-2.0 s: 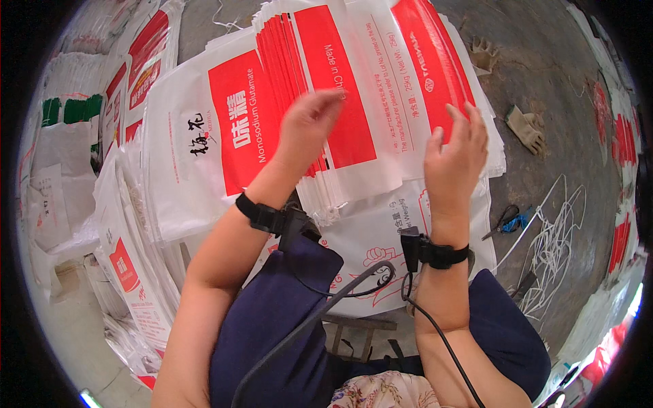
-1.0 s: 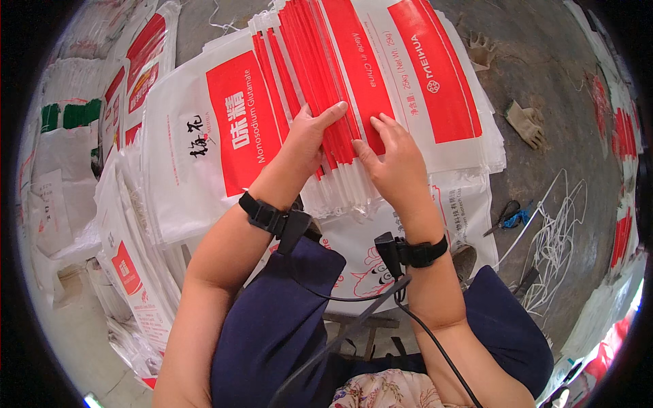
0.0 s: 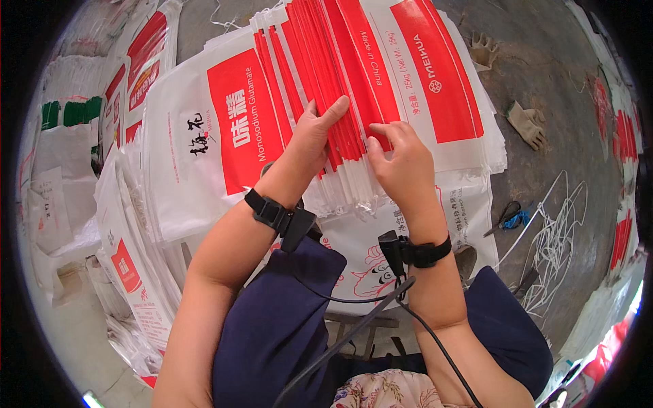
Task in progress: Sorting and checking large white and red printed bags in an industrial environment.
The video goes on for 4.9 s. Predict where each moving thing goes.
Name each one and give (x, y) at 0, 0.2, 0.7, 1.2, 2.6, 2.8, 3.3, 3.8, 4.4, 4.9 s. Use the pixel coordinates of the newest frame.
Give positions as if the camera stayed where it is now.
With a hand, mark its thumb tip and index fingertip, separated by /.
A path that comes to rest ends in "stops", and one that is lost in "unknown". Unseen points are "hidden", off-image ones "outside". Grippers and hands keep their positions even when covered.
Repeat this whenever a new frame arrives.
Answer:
right hand: (365, 141)/(376, 130) (376, 138)/(379, 129) (381, 135)/(376, 112) (368, 139)/(374, 126) (380, 140)/(377, 125) (374, 138)/(373, 127) (406, 121)/(424, 100) (387, 129)/(389, 107) (377, 133)/(382, 115) (388, 130)/(389, 124)

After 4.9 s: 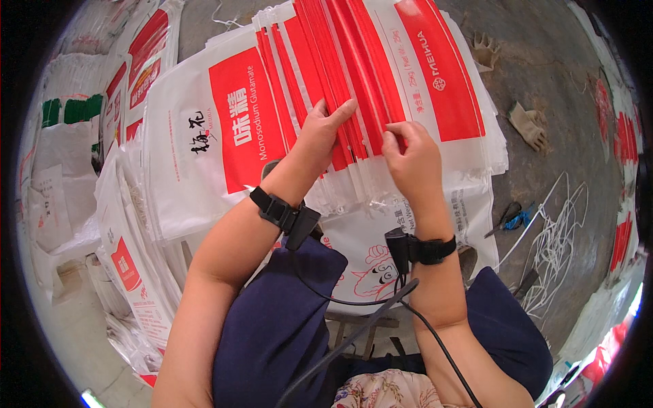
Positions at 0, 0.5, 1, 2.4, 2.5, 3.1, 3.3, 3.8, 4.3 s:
stack of white and red printed bags: (333, 107) (284, 112) (296, 109) (328, 110) (328, 111) (332, 106) stops
left hand: (352, 100)/(350, 95) (350, 115)/(349, 109) (353, 114)/(351, 109) (351, 109)/(349, 103) (351, 107)/(350, 101) (354, 103)/(352, 97) stops
right hand: (389, 136)/(391, 129) (549, 365)/(528, 389) (518, 336)/(485, 359) (366, 147)/(378, 125) (367, 148)/(382, 126) (404, 132)/(403, 115) (385, 143)/(385, 126) (384, 142)/(381, 128) (377, 142)/(379, 125)

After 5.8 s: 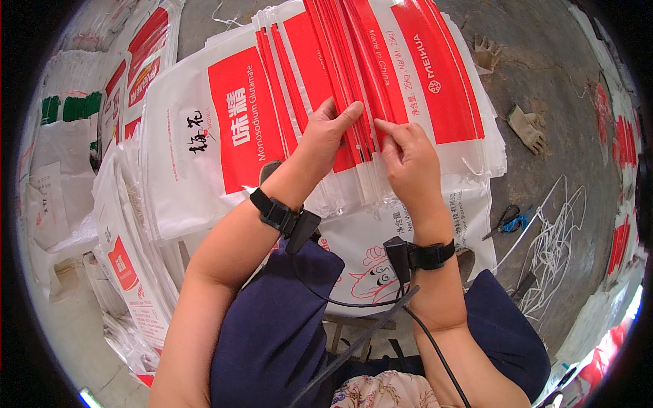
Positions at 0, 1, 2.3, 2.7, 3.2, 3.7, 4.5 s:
right hand: (383, 144)/(382, 125) (403, 134)/(403, 110) (381, 144)/(385, 125) (386, 149)/(382, 125) (416, 139)/(419, 121) (432, 137)/(437, 110) (421, 126)/(433, 111)

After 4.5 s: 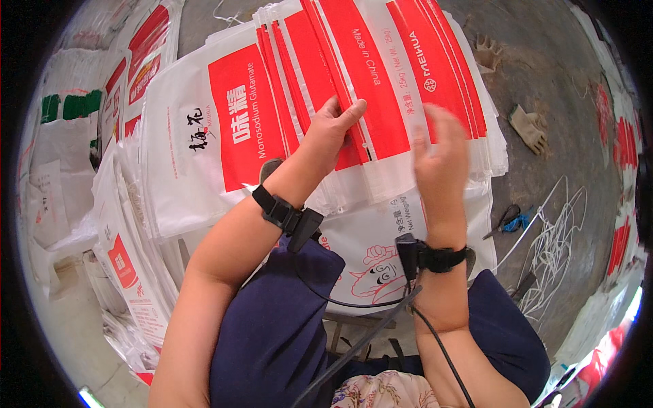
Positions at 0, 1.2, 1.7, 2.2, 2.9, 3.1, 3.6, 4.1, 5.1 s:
left hand: (362, 101)/(360, 99) (359, 99)/(366, 99) (361, 101)/(366, 102) (357, 97)/(366, 101) (358, 97)/(364, 86) (289, 93)/(265, 80) (322, 91)/(311, 91) (353, 87)/(345, 78) (351, 89)/(347, 82)
right hand: (423, 124)/(435, 109) (400, 134)/(398, 117) (394, 139)/(393, 117) (385, 143)/(385, 122) (419, 141)/(423, 126) (419, 131)/(429, 110) (372, 145)/(392, 115) (374, 138)/(385, 117) (385, 142)/(379, 117)

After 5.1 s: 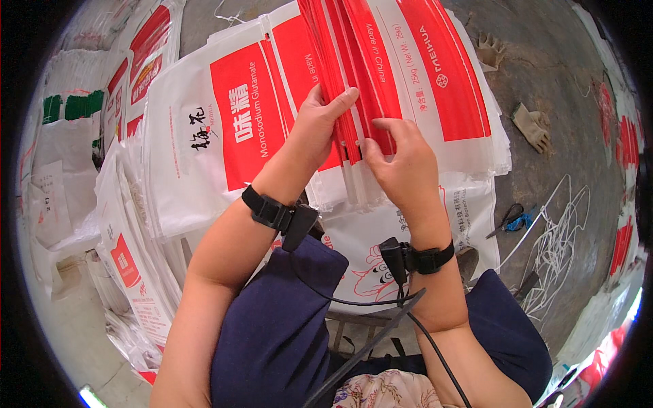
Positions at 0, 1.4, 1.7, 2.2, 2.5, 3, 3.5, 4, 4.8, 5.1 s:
right hand: (387, 140)/(381, 115) (377, 145)/(384, 122) (384, 140)/(382, 112) (387, 142)/(384, 117) (363, 144)/(376, 121) (375, 145)/(377, 120) (366, 146)/(376, 120) (386, 144)/(381, 123) (366, 146)/(373, 125) (375, 145)/(376, 124)

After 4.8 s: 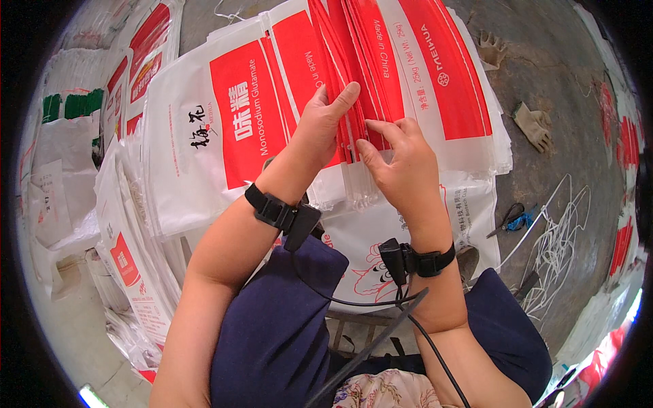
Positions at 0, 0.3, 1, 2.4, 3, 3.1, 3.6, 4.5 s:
left hand: (354, 81)/(357, 79) (352, 82)/(355, 79) (361, 97)/(357, 83) (363, 92)/(361, 82) (366, 95)/(364, 86) (368, 94)/(365, 86) (371, 102)/(367, 90) (361, 101)/(361, 94)
right hand: (368, 144)/(375, 123) (377, 143)/(379, 122) (378, 143)/(377, 122) (387, 140)/(390, 127) (387, 143)/(387, 129) (386, 142)/(387, 129) (447, 130)/(452, 124) (376, 138)/(391, 113)

